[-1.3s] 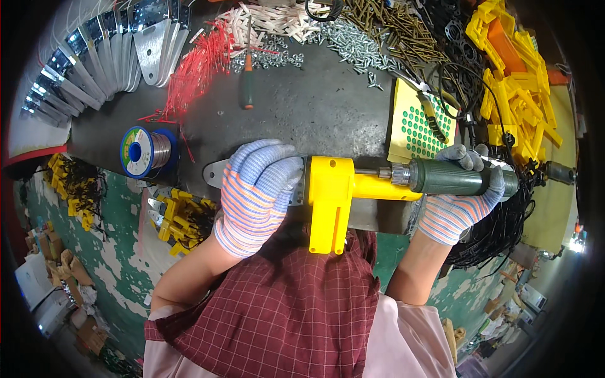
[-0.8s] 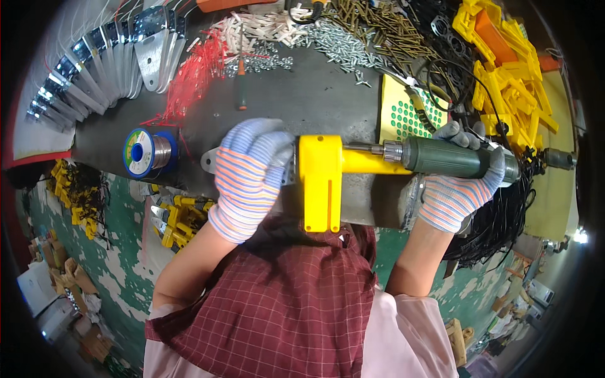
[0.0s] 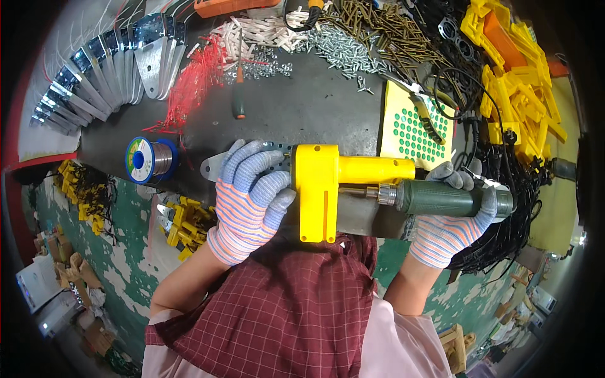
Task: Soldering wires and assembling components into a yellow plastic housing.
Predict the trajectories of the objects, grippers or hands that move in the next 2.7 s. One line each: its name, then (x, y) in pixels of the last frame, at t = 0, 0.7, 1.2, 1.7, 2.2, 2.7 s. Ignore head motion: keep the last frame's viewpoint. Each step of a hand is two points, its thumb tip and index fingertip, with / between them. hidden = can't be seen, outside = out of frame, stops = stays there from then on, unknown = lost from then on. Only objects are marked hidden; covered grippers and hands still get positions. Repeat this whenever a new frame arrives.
left hand: (294, 195)/(284, 180) (287, 192)/(281, 175) (279, 187)/(274, 169) (273, 79)/(278, 71) (272, 112)/(269, 106) (286, 189)/(278, 182)
right hand: (494, 193)/(477, 166) (493, 194)/(477, 158) (490, 193)/(474, 156) (492, 191)/(474, 152) (495, 188)/(478, 159) (497, 184)/(477, 150)

